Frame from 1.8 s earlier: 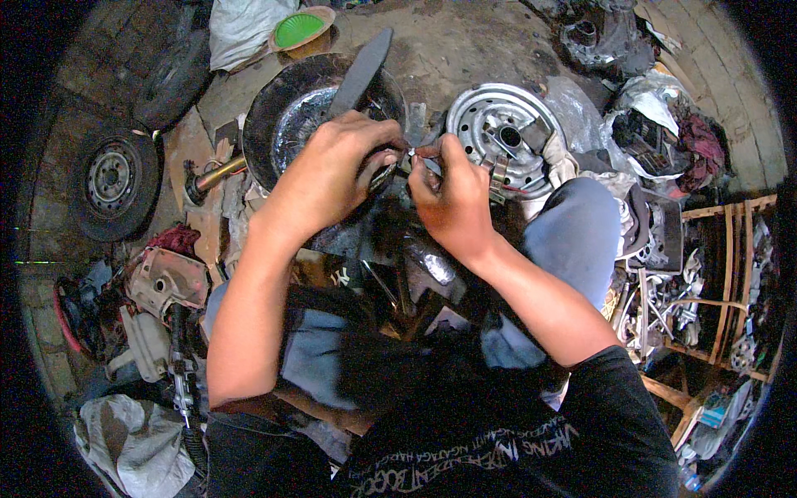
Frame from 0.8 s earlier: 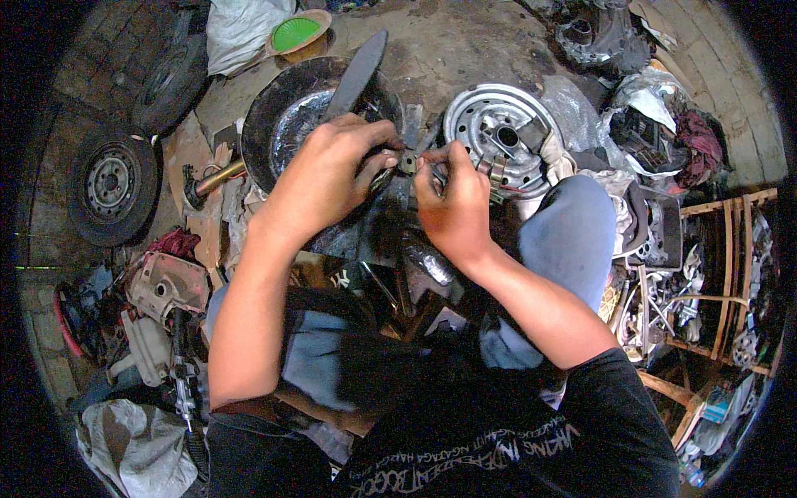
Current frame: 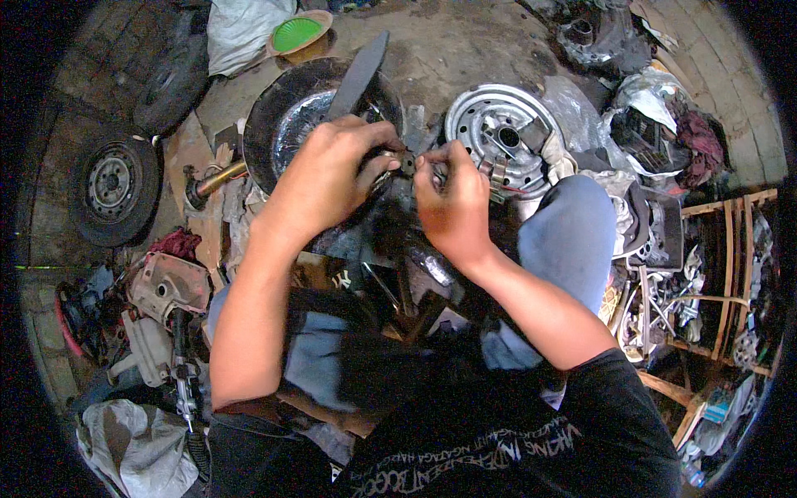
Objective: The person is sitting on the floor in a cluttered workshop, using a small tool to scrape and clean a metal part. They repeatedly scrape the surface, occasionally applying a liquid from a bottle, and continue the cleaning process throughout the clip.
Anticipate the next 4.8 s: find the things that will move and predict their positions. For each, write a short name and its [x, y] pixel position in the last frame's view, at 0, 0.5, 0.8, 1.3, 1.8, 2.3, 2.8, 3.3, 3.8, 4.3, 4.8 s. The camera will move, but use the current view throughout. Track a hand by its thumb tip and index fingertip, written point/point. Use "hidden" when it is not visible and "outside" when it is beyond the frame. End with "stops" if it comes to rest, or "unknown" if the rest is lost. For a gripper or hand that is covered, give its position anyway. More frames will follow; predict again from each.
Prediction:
small steel scraper blade: [432, 172] [428, 171] [425, 177] [423, 177] [421, 177] [421, 178] [422, 176] [428, 163] [423, 162] [421, 185] [421, 175]
left hand: [392, 168]/[389, 139] [393, 170]/[389, 142] [392, 168]/[389, 138] [387, 158]/[388, 137] [388, 158]/[389, 138] [393, 167]/[388, 139] [392, 164]/[388, 138] [386, 162]/[388, 147] [372, 173]/[381, 145] [375, 174]/[379, 156] [380, 176]/[374, 168]
right hand: [419, 170]/[431, 158] [414, 165]/[426, 154] [409, 178]/[422, 155] [410, 178]/[420, 161] [409, 178]/[420, 157] [410, 178]/[422, 157] [411, 172]/[424, 155] [419, 162]/[426, 152] [417, 167]/[423, 146] [415, 192]/[420, 171] [416, 182]/[426, 169]

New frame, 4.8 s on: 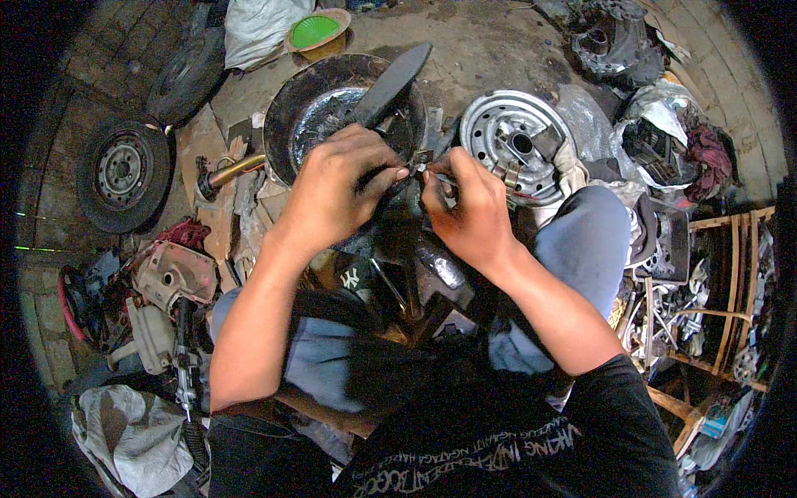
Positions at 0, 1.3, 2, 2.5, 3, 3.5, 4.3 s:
right hand: [431, 182]/[443, 170] [425, 186]/[431, 173] [431, 181]/[436, 170] [426, 178]/[433, 175] [424, 178]/[428, 178] [440, 175]/[436, 165] [437, 175]/[451, 164]

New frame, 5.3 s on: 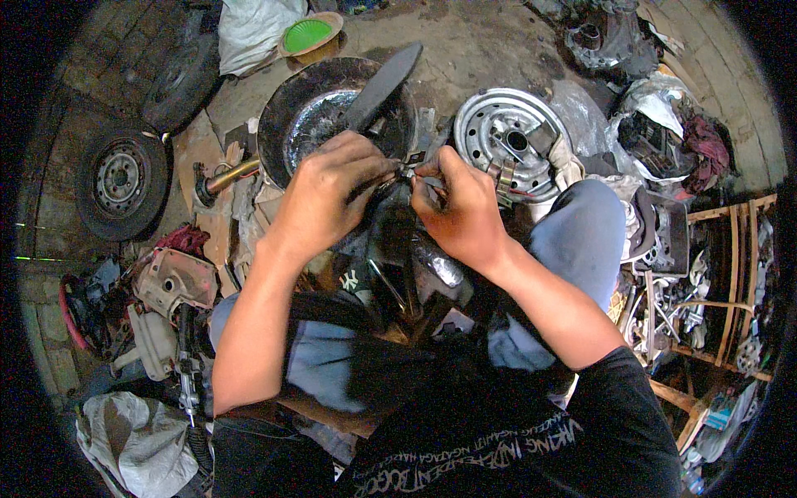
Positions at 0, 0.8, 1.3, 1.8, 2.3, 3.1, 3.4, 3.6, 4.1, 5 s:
brass-colored metal clamp bracket: [405, 164] [406, 164] [407, 162] [408, 158] [365, 96] [376, 108] [405, 155] [423, 163] [417, 150] [411, 148]
small steel scraper blade: [427, 179] [428, 179] [430, 178] [447, 167] [438, 137] [454, 122] [456, 122] [451, 135] [446, 140] [454, 146]
left hand: [369, 188]/[389, 164] [372, 184]/[388, 163] [376, 182]/[387, 162] [386, 176]/[390, 162] [350, 111]/[353, 107] [360, 119]/[367, 121] [379, 168]/[393, 150] [383, 185]/[406, 165] [393, 162]/[393, 136] [379, 131]/[383, 136]
right hand: [417, 188]/[432, 170] [418, 184]/[431, 168] [421, 176]/[437, 165] [434, 165]/[448, 152] [452, 143]/[447, 126] [461, 130]/[453, 117] [462, 127]/[450, 118] [462, 129]/[438, 132] [439, 150]/[437, 162] [438, 159]/[444, 167]

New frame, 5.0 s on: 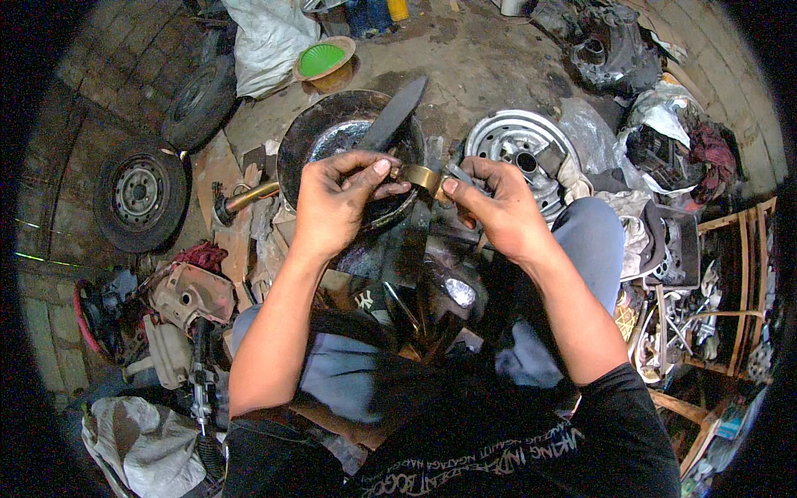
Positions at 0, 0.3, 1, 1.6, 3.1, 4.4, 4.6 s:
brass-colored metal clamp bracket: [421, 177] [421, 175] [389, 195] [390, 196] [396, 193] [395, 188] [366, 146]
small steel scraper blade: [461, 174] [461, 173] [434, 196] [424, 202] [427, 205] [451, 178] [446, 169]
left hand: [390, 161]/[395, 166] [394, 160]/[397, 163] [392, 178]/[385, 170] [386, 175]/[386, 167] [394, 184]/[393, 168] [388, 178]/[390, 171] [346, 137]/[344, 129]
right hand: [445, 187]/[452, 193] [444, 185]/[451, 192] [430, 201]/[434, 202] [418, 205]/[428, 211] [429, 206]/[436, 188] [447, 177]/[452, 171] [448, 180]/[449, 167]

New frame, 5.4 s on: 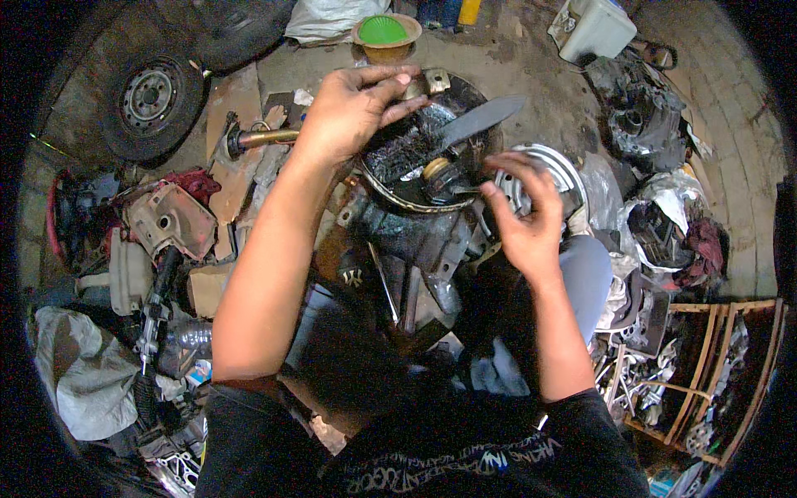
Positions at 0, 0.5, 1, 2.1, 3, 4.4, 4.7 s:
brass-colored metal clamp bracket: [421, 83] [432, 88] [420, 85] [435, 136] stops
clear plastic bottle: [442, 289] [444, 289] [447, 290] [561, 214] [627, 188] [624, 206] [627, 203]
left hand: [409, 77]/[412, 77] [423, 85]/[427, 80] [408, 83]/[412, 79] [433, 134]/[450, 111] [432, 130]/[443, 110] [430, 126]/[436, 104] [431, 123]/[439, 101]
right hand: [490, 186]/[495, 165] [430, 276]/[452, 242] [434, 283]/[442, 267] [535, 229]/[542, 151] [559, 175]/[544, 126] [556, 199]/[534, 146] [559, 199]/[538, 144]

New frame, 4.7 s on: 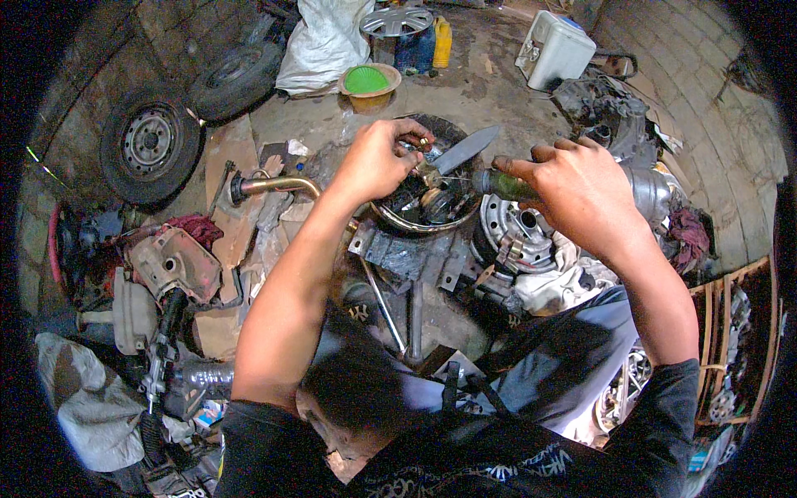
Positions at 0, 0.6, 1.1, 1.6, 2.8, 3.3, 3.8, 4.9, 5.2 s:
clear plastic bottle: [582, 189] [586, 186] [587, 189] [585, 191] [594, 189] [561, 182] [494, 301] [443, 318] [443, 318]
left hand: [421, 160]/[426, 141] [428, 144]/[417, 145] [419, 139]/[412, 141] [424, 138]/[418, 139] [424, 144]/[425, 140] [422, 147]/[423, 139] [419, 145]/[421, 138] [437, 156]/[437, 151] [426, 146]/[430, 137]
right hand: [533, 205]/[510, 164] [538, 201]/[522, 160] [537, 198]/[519, 161] [534, 200]/[511, 159] [546, 198]/[530, 153] [533, 198]/[543, 145] [484, 289]/[505, 280] [503, 240]/[506, 230] [471, 204]/[474, 193]

